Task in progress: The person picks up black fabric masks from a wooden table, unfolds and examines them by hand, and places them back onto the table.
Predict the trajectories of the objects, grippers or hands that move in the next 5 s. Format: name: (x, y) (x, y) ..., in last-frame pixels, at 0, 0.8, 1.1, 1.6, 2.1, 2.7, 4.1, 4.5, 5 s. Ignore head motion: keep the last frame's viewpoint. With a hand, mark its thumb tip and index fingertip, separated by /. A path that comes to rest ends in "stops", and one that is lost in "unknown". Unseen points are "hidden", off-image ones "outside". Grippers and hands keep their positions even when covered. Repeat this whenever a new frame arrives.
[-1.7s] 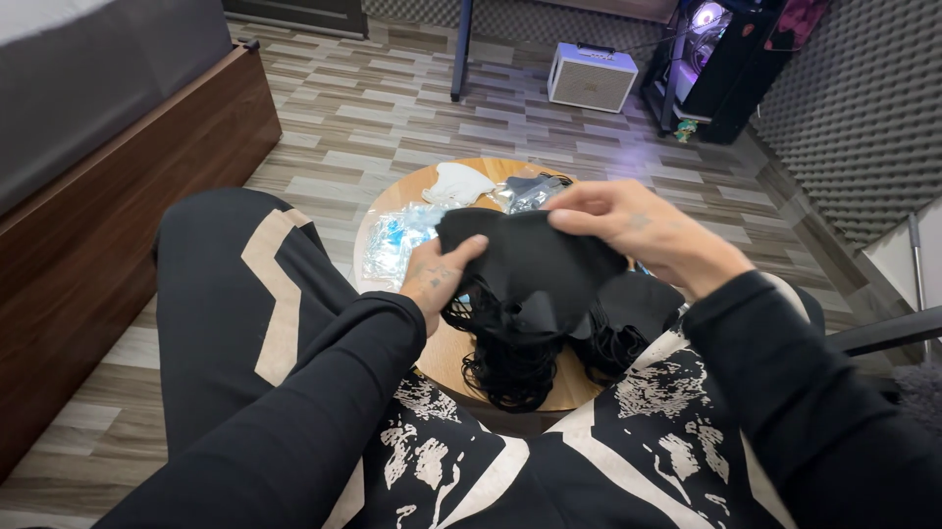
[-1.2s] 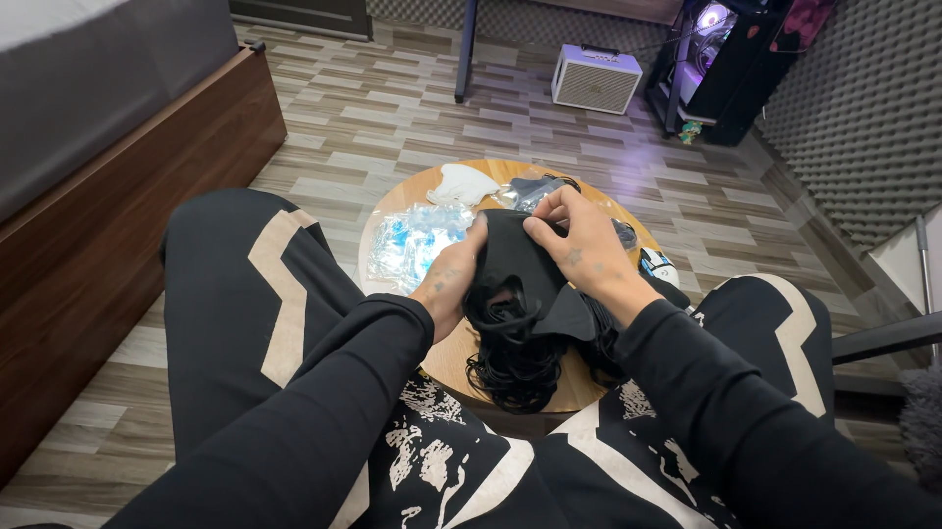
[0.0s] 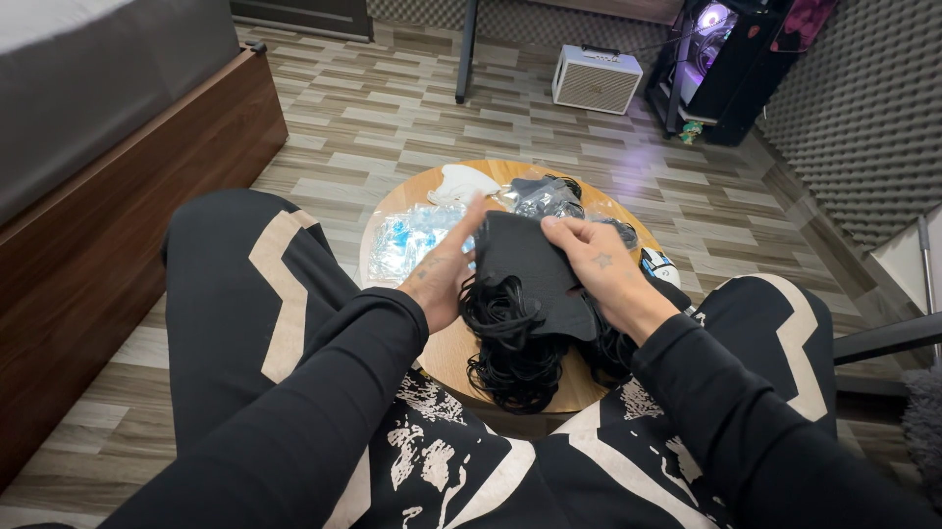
stack of black fabric masks: (521, 264) (492, 258) (487, 255) (486, 246) (507, 270) (526, 266) (578, 270) (581, 273) (567, 275)
clear plastic bag: (415, 241) (415, 241) (415, 241) (415, 241) (415, 241) (415, 241) (415, 241) (415, 241) (460, 231)
black fabric mask: hidden (550, 298) (561, 295) (554, 287) (522, 272) hidden hidden hidden hidden
left hand: (487, 189)/(495, 215) (494, 244)/(482, 252) (491, 241)/(478, 251) (502, 241)/(488, 249) (532, 244)/(525, 260) (522, 225)/(512, 231) (434, 238)/(418, 240) (432, 277)/(408, 280) (451, 277)/(394, 267)
right hand: (545, 223)/(536, 241) (552, 305)/(573, 278) (576, 270)/(589, 261) (550, 245)/(547, 240) (515, 228)/(530, 228) (542, 221)/(539, 231) (584, 239)/(590, 256) (591, 247)/(596, 266) (577, 248)/(581, 265)

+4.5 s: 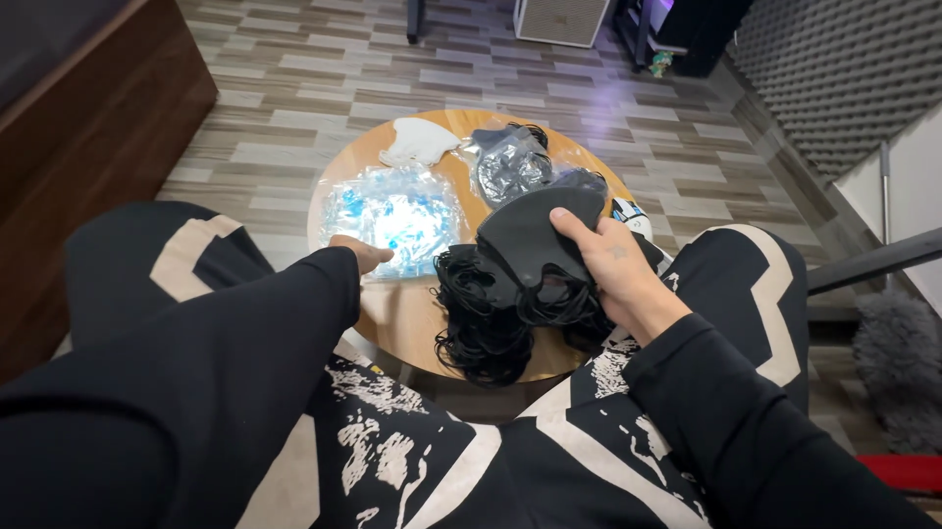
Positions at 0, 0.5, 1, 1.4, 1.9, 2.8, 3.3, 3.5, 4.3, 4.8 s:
stack of black fabric masks: (537, 240) (522, 242) (513, 240) (518, 232) (504, 223) (534, 215) (532, 191) (522, 167) (546, 251) (589, 144)
clear plastic bag: (395, 220) (384, 218) (375, 206) (385, 211) (423, 158) (420, 212) (434, 222) (434, 222) (470, 212) (480, 201)
left hand: (382, 248)/(358, 252) (402, 247)/(337, 242) (349, 226)/(324, 219) (338, 223)/(318, 220) (398, 168)/(398, 146) (396, 204)/(402, 198) (400, 150)/(435, 248) (419, 158)/(475, 272) (445, 171)/(440, 174) (488, 182)/(476, 163)
right hand: (546, 211)/(554, 229) (531, 213)/(538, 229) (525, 213)/(533, 233) (528, 201)/(535, 224) (524, 186)/(508, 207) (549, 181)/(532, 193) (546, 161)/(534, 167) (537, 130)/(523, 141) (549, 222)/(552, 230) (598, 111)/(610, 110)

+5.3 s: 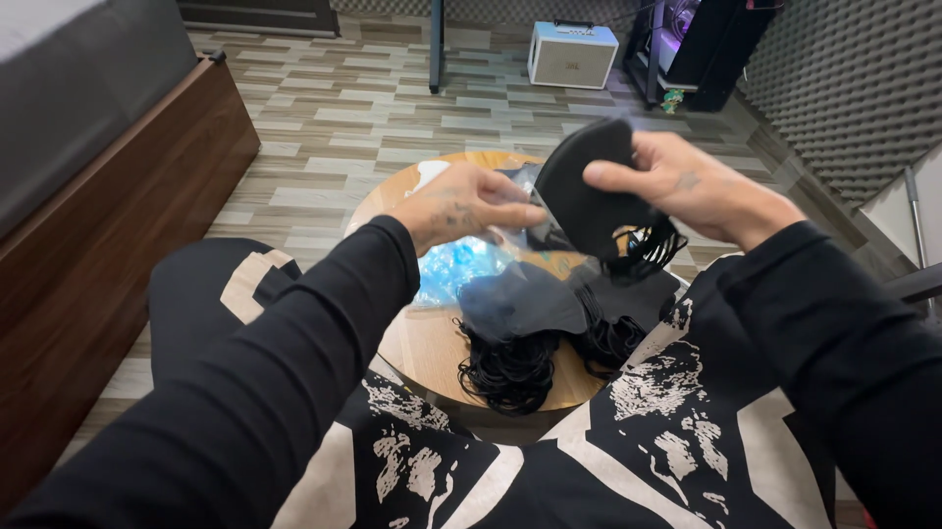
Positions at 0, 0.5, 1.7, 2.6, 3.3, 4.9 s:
stack of black fabric masks: (595, 191) (560, 235) (536, 252) (455, 214) (556, 241) hidden
clear plastic bag: (527, 253) (530, 252) (536, 256) (461, 211) (553, 232) hidden
left hand: (547, 218)/(531, 205) (541, 228)/(534, 214) (534, 246)/(521, 236) (446, 203)/(439, 209) (534, 233)/(523, 234) (392, 218)/(392, 214)
right hand: (574, 175)/(575, 172) (562, 229)/(562, 232) (557, 242)/(557, 247) (656, 237)/(637, 246) (599, 248)/(597, 247) outside

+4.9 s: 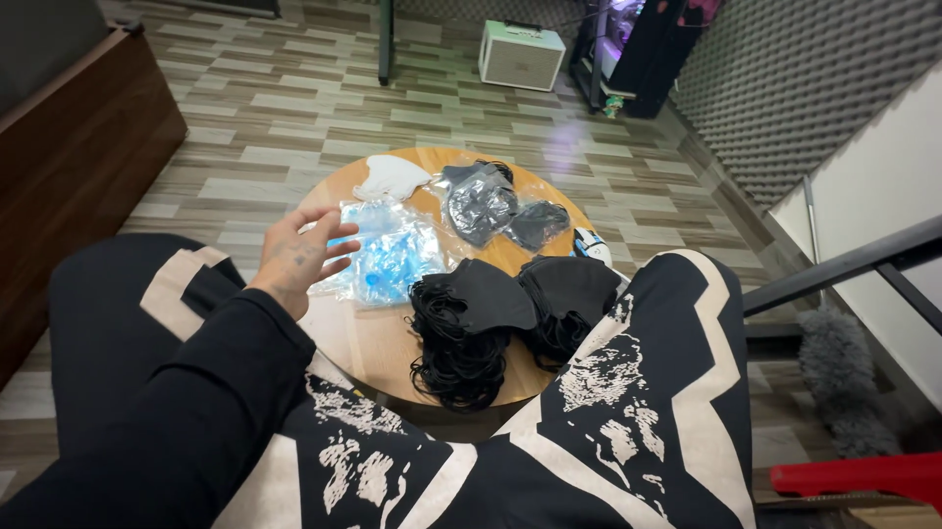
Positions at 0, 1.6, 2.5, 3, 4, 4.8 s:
stack of black fabric masks: (493, 295) (493, 295) (480, 289) (463, 262) (411, 271) (414, 275)
left hand: (338, 216)/(337, 212) (359, 216)/(350, 258) (395, 286)/(392, 296) (434, 231)/(421, 234) (412, 255)/(410, 271) (410, 259)/(411, 272)
right hand: (867, 377)/(862, 387) (432, 344)/(531, 452) (487, 297)/(508, 264) (461, 227)/(454, 214) (488, 305)/(505, 274) (495, 293)/(510, 273)

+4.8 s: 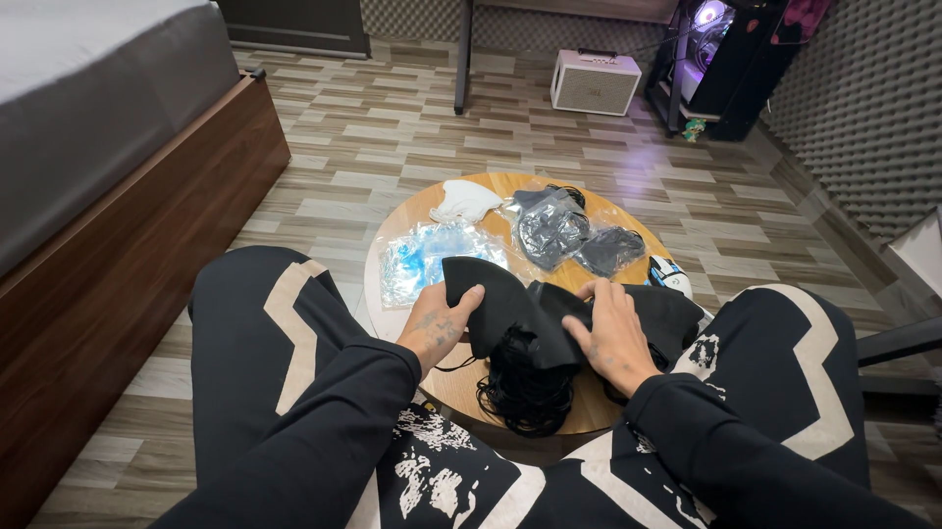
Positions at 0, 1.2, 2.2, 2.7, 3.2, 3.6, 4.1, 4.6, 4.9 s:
stack of black fabric masks: (486, 297) (514, 311) (521, 307) (484, 290) (487, 293) (495, 295) (487, 279) (505, 304) (516, 308)
black fabric mask: hidden hidden hidden (547, 315) (552, 317) (563, 328) (607, 287) (520, 303) hidden
left hand: (486, 282)/(484, 294) (507, 275)/(510, 308) (518, 281)/(524, 287) (471, 271)/(472, 278) (476, 275)/(474, 281) (481, 278)/(483, 284) (471, 263)/(478, 274) (504, 274)/(509, 292) (494, 256)/(514, 290)
right hand: (566, 320)/(583, 301) (522, 274)/(533, 268) (519, 254)/(518, 260) (554, 325)/(567, 299) (554, 349)/(583, 296) (574, 317)/(585, 309) (625, 256)/(619, 251) (517, 270)/(528, 270) (529, 271)/(538, 271)

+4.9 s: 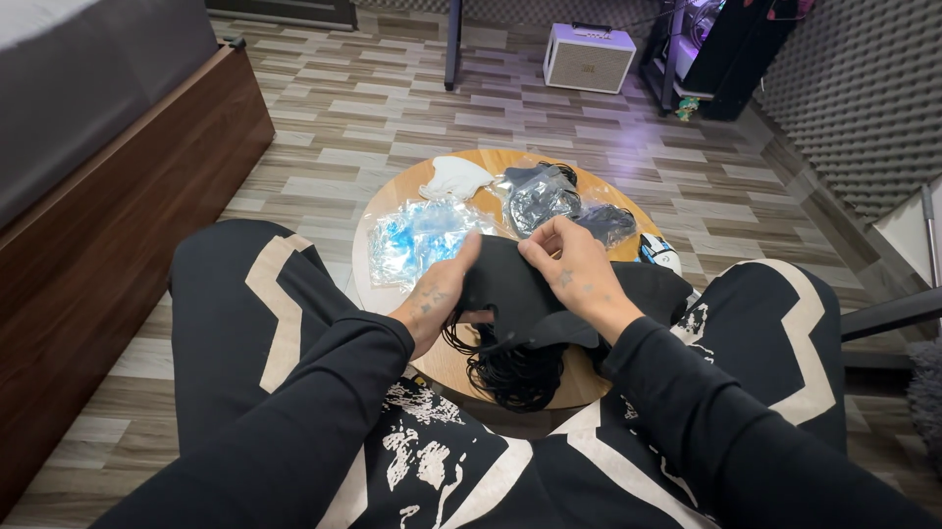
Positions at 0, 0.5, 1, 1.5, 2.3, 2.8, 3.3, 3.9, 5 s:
stack of black fabric masks: (508, 285) (517, 290) (515, 288) (480, 265) (486, 269) (487, 269) (471, 255) (505, 281) (518, 295)
black fabric mask: hidden hidden hidden (548, 306) (544, 305) (548, 303) (605, 279) (520, 284) hidden
left hand: (485, 232)/(505, 268) (473, 232)/(481, 231) (498, 249)/(509, 262) (473, 256)/(471, 268) (478, 260)/(479, 271) (479, 261)/(480, 272) (464, 247)/(465, 258) (512, 263)/(507, 282) (481, 240)/(493, 239)
right hand: (520, 249)/(530, 249) (532, 251)/(523, 260) (530, 242)/(523, 257) (561, 268)/(569, 266) (548, 293)/(573, 282) (551, 313)/(576, 280) (615, 245)/(615, 236) (521, 254)/(536, 246) (531, 255)/(521, 269)

